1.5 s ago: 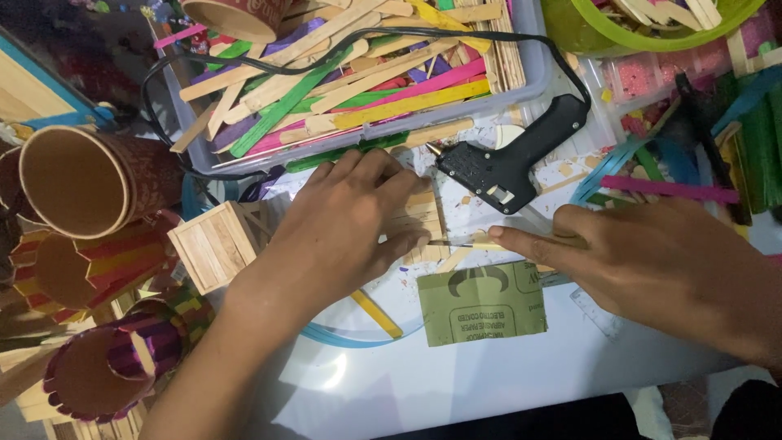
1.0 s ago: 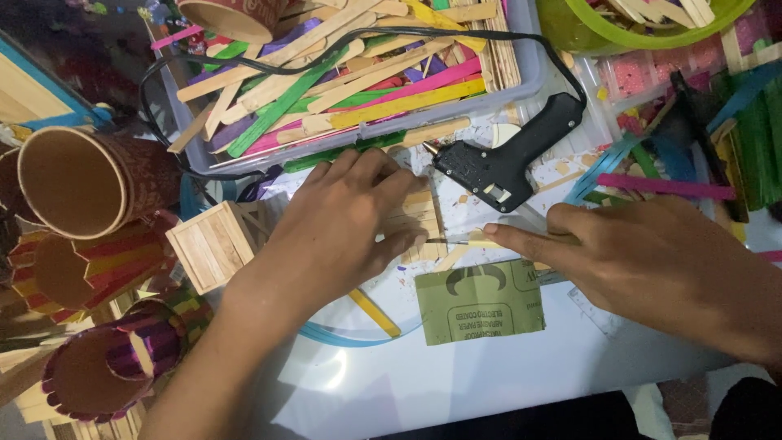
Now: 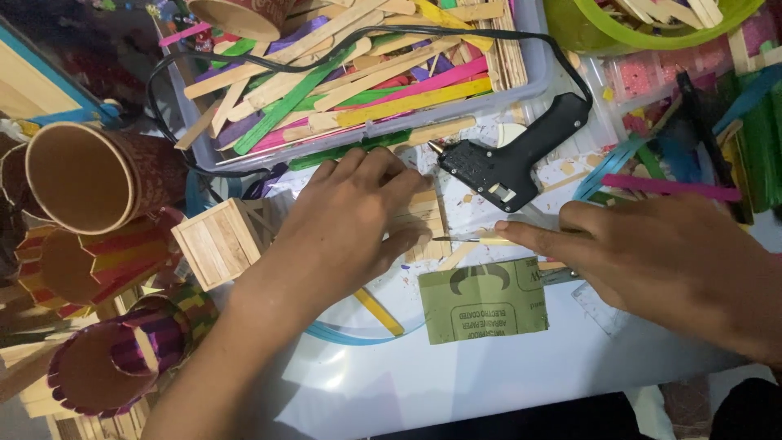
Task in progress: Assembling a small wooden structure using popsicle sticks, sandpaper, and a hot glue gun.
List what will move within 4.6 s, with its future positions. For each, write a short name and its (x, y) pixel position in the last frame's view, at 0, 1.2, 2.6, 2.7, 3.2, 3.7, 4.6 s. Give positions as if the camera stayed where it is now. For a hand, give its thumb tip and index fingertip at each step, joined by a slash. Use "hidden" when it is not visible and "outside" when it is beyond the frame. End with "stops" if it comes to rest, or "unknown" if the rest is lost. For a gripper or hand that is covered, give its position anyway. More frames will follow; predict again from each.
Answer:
small popsicle-stick box with slot: (420, 221) (420, 221) (420, 220) (420, 220) (421, 220) (421, 221) (436, 244)
pale yellow utility knife: (506, 240) (502, 241) (501, 239) (501, 239) (507, 240) (534, 248) (546, 261)
left hand: (417, 232)/(420, 183) (415, 231)/(421, 185) (415, 232)/(420, 183) (415, 233)/(423, 185) (416, 232)/(420, 188) (417, 232)/(422, 183) (436, 276)/(449, 224)
right hand: (583, 258)/(510, 229) (590, 239)/(498, 222) (590, 245)/(502, 222) (594, 240)/(502, 224) (582, 247)/(506, 226) (622, 258)/(526, 238) (586, 285)/(554, 210)

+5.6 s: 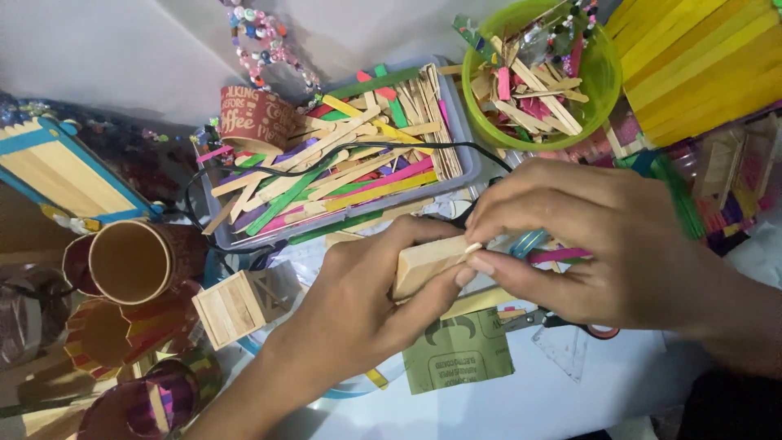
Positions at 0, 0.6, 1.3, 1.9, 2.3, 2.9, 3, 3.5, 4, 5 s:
small popsicle-stick box with slot: (430, 264) (434, 268) (431, 272) (440, 289) (437, 302) (433, 294) (431, 292) (434, 293) (412, 275) (385, 254)
left hand: (465, 276)/(454, 236) (462, 280)/(455, 242) (455, 285)/(450, 245) (448, 291)/(464, 258) (462, 309)/(457, 272) (460, 298)/(445, 269) (457, 298)/(445, 267) (460, 297)/(447, 271) (455, 298)/(434, 251) (403, 259)/(404, 218)
right hand: (475, 262)/(475, 236) (476, 262)/(472, 249) (483, 282)/(473, 271) (505, 297)/(489, 283) (492, 305)/(477, 288) (483, 297)/(468, 278) (478, 290)/(467, 272) (478, 287)/(469, 279) (511, 255)/(520, 224) (498, 250)/(503, 221)

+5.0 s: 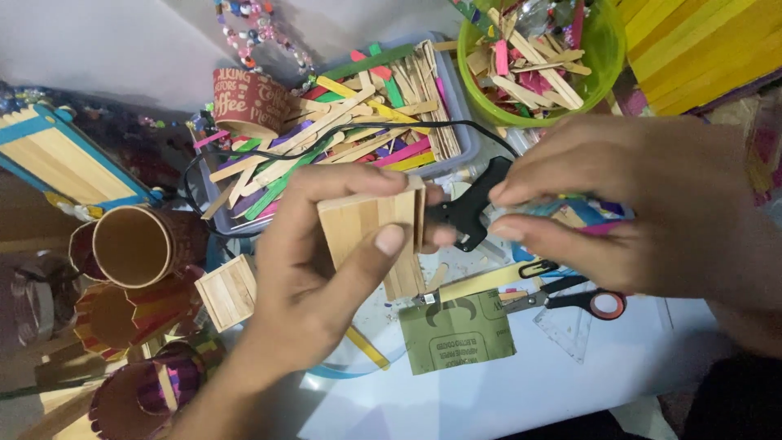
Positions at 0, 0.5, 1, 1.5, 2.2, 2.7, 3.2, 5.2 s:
small popsicle-stick box with slot: (373, 232) (377, 240) (384, 230) (416, 226) (373, 233) (397, 257) (424, 284) (415, 290)
green-backed black sandpaper: (457, 332) (417, 342) (442, 333) (546, 183) (417, 284) (421, 289) (476, 171) (476, 184)
left hand: (392, 237)/(391, 195) (400, 237)/(409, 198) (408, 232)/(377, 189) (439, 247)/(434, 209) (401, 204)/(421, 220) (415, 234)/(415, 249) (421, 225)/(433, 248) (422, 227)/(425, 257)
right hand: (493, 229)/(498, 199) (437, 344)/(432, 338) (445, 374)/(458, 380) (573, 214)/(594, 225) (478, 330)/(443, 314) (479, 341)/(445, 328) (541, 212)/(515, 179) (536, 236)/(487, 186)

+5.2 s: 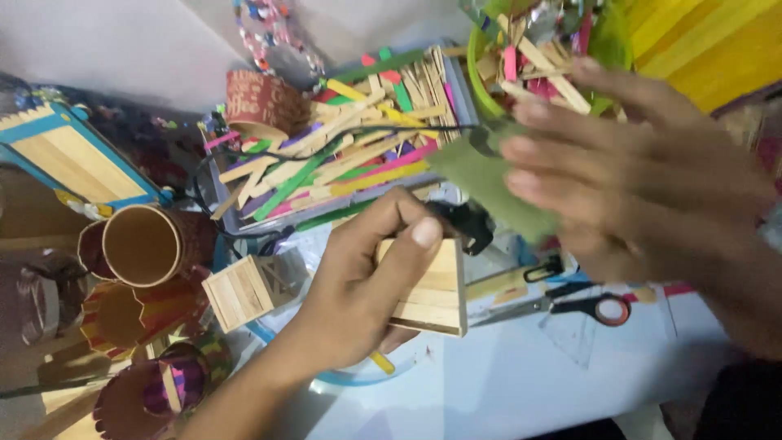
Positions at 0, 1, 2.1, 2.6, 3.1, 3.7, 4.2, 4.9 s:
small popsicle-stick box with slot: (430, 287) hidden hidden hidden (434, 296) (440, 304) (467, 263) (447, 250)
green-backed black sandpaper: (495, 181) (456, 280) (452, 285) (457, 309) (488, 143) (454, 168) (511, 134) (470, 163)
left hand: (438, 224)/(439, 254) (427, 222)/(420, 258) (432, 221)/(430, 263) (432, 226)/(440, 261) (440, 230)/(462, 262) (433, 231)/(443, 257) (443, 242)/(446, 215) (434, 213)/(435, 181)
right hand: (551, 235)/(502, 185) (506, 345)/(462, 319) (505, 274)/(467, 278) (492, 295)/(457, 316) (557, 180)/(528, 145) (488, 186)/(476, 173) (576, 160)/(543, 115) (501, 212)/(481, 197)

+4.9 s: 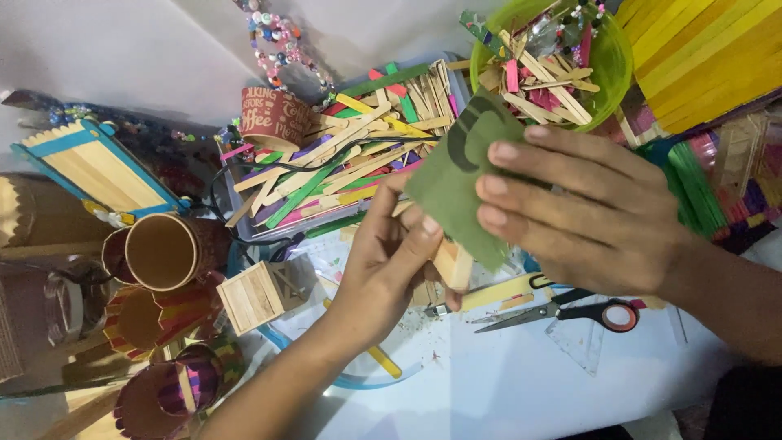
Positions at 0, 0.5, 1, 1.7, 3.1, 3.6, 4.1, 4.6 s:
small popsicle-stick box with slot: (450, 260) (428, 278) hidden hidden (457, 293) (446, 238) (474, 227) (476, 240)
green-backed black sandpaper: (470, 177) (453, 211) (457, 223) (454, 261) (473, 148) (520, 208) (548, 205) (532, 213)
left hand: (437, 224)/(439, 194) (429, 219)/(442, 216) (439, 236)/(456, 223) (440, 253)/(444, 242) (445, 237)/(480, 243) (439, 239)/(442, 190) (430, 233)/(442, 186) (457, 272)/(457, 225)
right hand: (501, 224)/(481, 209) (478, 290)/(446, 273) (465, 280)/(455, 287) (478, 297)/(459, 291) (528, 180)/(500, 145) (538, 190)/(496, 194) (499, 216)/(500, 203) (502, 219)/(481, 204)

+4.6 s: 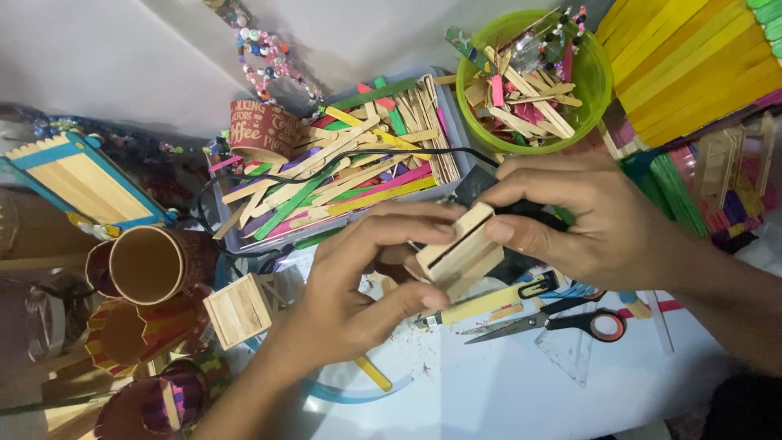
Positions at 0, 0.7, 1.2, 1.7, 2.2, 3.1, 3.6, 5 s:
small popsicle-stick box with slot: (462, 252) (478, 277) (458, 287) (456, 267) (415, 264) (448, 288) (447, 257) (466, 286)
green-backed black sandpaper: (513, 226) (539, 262) (518, 254) (522, 250) (467, 364) stops
left hand: (443, 284)/(443, 237) (457, 312)/(455, 246) (481, 305)/(479, 248) (459, 301)/(442, 235) (423, 297)/(398, 233) (433, 320)/(463, 226) (422, 297)/(432, 228) (441, 291)/(465, 246)
right hand: (488, 231)/(467, 216) (495, 274)/(486, 245) (474, 285)/(481, 267) (484, 265)/(483, 247) (471, 328)/(420, 312) (512, 273)/(485, 250) (503, 281)/(502, 250) (493, 273)/(494, 251)

